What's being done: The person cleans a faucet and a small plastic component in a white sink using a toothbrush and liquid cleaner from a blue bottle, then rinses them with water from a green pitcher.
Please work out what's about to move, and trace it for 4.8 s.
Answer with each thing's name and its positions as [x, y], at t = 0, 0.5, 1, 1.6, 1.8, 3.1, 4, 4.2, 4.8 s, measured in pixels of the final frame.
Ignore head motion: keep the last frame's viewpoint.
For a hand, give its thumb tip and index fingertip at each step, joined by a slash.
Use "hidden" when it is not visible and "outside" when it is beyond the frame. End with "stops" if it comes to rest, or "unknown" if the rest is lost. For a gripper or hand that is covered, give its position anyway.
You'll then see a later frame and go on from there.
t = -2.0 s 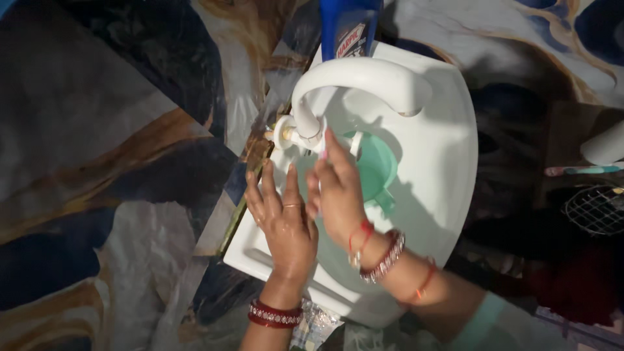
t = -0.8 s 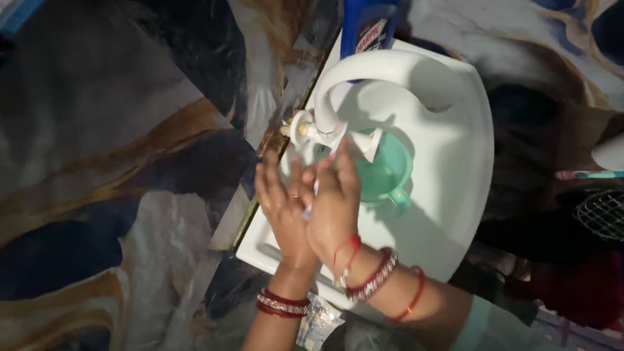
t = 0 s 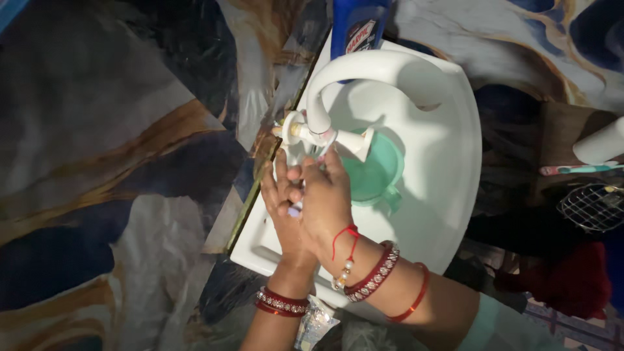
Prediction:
pink and white toothbrush: [317, 165] [324, 158] [321, 154] [319, 160] [329, 164] [343, 142] [344, 117] [321, 124] [348, 125]
left hand: [321, 186]/[293, 158] [315, 188]/[304, 165] [301, 201]/[305, 170] [293, 223]/[292, 201] [294, 225]/[292, 202] [296, 203]/[308, 166] [302, 203]/[294, 161] [301, 203]/[293, 159] [299, 201]/[299, 157]
right hand: [304, 160]/[310, 140] [314, 160]/[315, 127] [343, 178]/[323, 151] [336, 180]/[316, 159] [338, 176]/[322, 162] [351, 154]/[334, 130] [355, 116]/[337, 108] [352, 132]/[335, 122] [362, 133]/[343, 116]

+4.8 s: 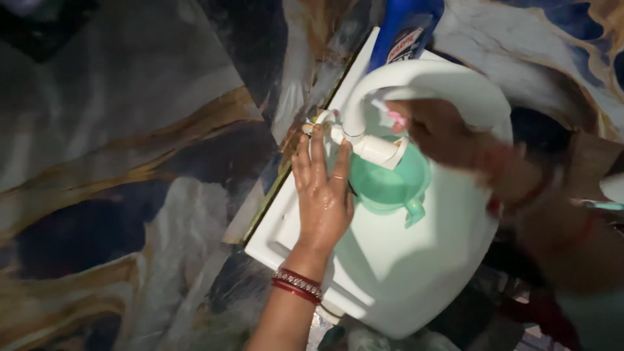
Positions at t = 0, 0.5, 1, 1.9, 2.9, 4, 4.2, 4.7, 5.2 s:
pink and white toothbrush: [395, 116] [366, 168] [360, 169] [357, 161] [356, 157] [331, 120] [327, 126] [330, 116] [344, 150]
left hand: [337, 186]/[346, 140] [351, 174]/[347, 144] [339, 177]/[343, 145] [330, 176]/[330, 147] [327, 177]/[329, 148] stops
right hand: [408, 126]/[391, 107] [360, 172]/[364, 149] [354, 172]/[357, 156] [355, 191]/[357, 168] [353, 159]/[360, 135] [320, 154]/[326, 141] [320, 163]/[327, 146] [336, 153]/[331, 134] [357, 181]/[346, 157]

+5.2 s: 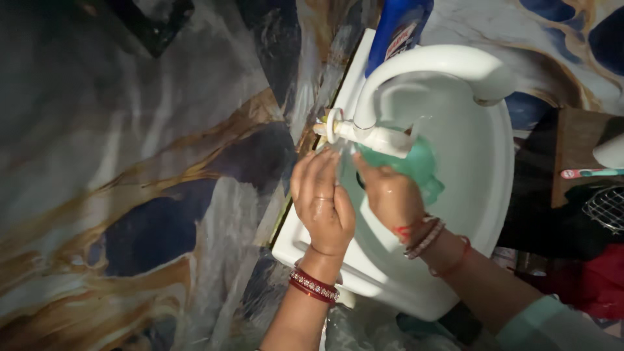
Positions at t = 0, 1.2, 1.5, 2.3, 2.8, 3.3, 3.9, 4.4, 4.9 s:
pink and white toothbrush: [353, 150] [387, 159] [391, 181] [376, 173] [378, 161] [380, 154] [376, 146] [365, 145] [458, 125]
left hand: [336, 181]/[336, 154] [346, 179]/[349, 154] [362, 176]/[357, 145] [342, 182]/[344, 150] [334, 183]/[340, 151] [332, 182]/[338, 152] [333, 185]/[337, 152] [331, 184]/[338, 152] [354, 175]/[349, 147]
right hand: [368, 180]/[355, 157] [390, 169]/[387, 145] [392, 169]/[385, 160] [378, 163]/[371, 143] [382, 162]/[378, 141] [411, 173]/[391, 153] [404, 171]/[383, 147] [384, 166]/[369, 138] [457, 138]/[452, 137]

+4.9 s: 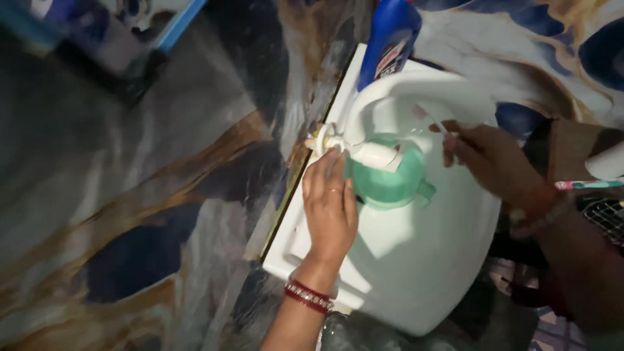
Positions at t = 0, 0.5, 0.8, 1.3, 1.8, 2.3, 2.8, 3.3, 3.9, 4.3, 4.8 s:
pink and white toothbrush: [444, 133] [401, 127] [403, 124] [409, 117] [418, 184] [419, 187] [427, 145] [444, 130] [405, 125] [393, 170] [456, 174]
white faucet handle: [380, 156] [380, 156] [380, 156] [380, 156] [380, 156] [380, 156] [380, 156] [380, 156] [388, 135] [388, 128] [383, 142]
left hand: [348, 180]/[342, 153] [370, 160]/[356, 134] [372, 164]/[364, 135] [390, 185]/[388, 151] [397, 182]/[398, 152] [374, 200]/[384, 167] [357, 220]/[369, 190] [361, 213]/[365, 186] [362, 212]/[364, 187] [366, 203]/[366, 179] [469, 142]/[455, 138]
right hand: [444, 145]/[439, 145] [412, 125]/[395, 128] [402, 122]/[385, 124] [393, 130]/[376, 127] [423, 196]/[419, 171] [433, 199]/[421, 176] [448, 163]/[430, 147] [415, 147]/[428, 120] [392, 134]/[398, 129] [402, 166]/[394, 138] [456, 144]/[446, 178]

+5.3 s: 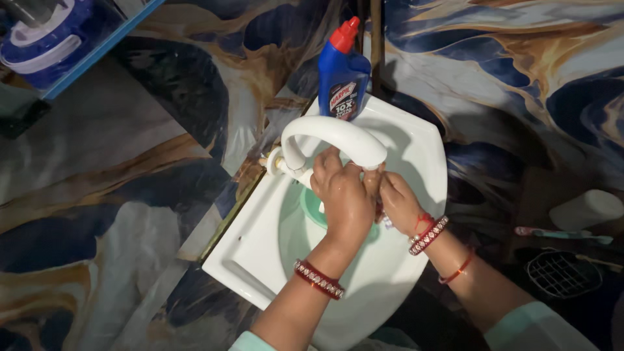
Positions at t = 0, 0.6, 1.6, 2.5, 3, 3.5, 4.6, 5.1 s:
pink and white toothbrush: [381, 210] [361, 182] [363, 181] [360, 179] [327, 186] [330, 190] [309, 227] [430, 243]
left hand: [375, 166]/[366, 170] [364, 194]/[354, 186] [364, 183]/[359, 178] [362, 182]/[353, 182] [330, 192]/[323, 192] [334, 189]/[330, 189] [314, 220]/[311, 214] [416, 244]/[418, 218]
right hand: [378, 173]/[368, 195] [373, 208]/[361, 206] [364, 203]/[359, 181] [346, 192]/[340, 173] [327, 206]/[337, 178] [347, 206]/[361, 197] [320, 233]/[320, 217] [425, 235]/[426, 212]

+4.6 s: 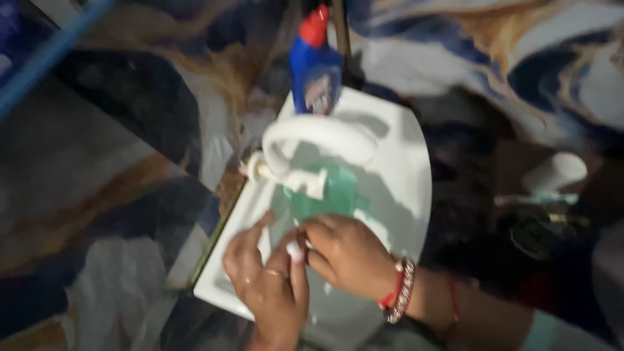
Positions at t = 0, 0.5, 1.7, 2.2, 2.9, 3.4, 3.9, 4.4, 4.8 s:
pink and white toothbrush: [295, 253] [421, 252] hidden hidden hidden [544, 261] stops
green plastic pitcher: [325, 195] [325, 195] [308, 217] [341, 267] [378, 295] [392, 116] [391, 70] [322, 232] [284, 269]
left hand: [300, 245]/[296, 239] [411, 256]/[409, 229] [280, 285]/[273, 268] [255, 241]/[231, 223] [276, 213]/[250, 211] [248, 139]/[249, 128] [247, 156]/[232, 151] [260, 190]/[240, 189] [265, 202]/[243, 196]
right hand: [309, 256]/[307, 238] [419, 244]/[416, 220] [344, 244]/[346, 211] [351, 220]/[378, 211] [413, 222]/[417, 214] [435, 155]/[437, 147] [459, 133]/[464, 126] [369, 203]/[373, 188] [321, 211]/[309, 173]

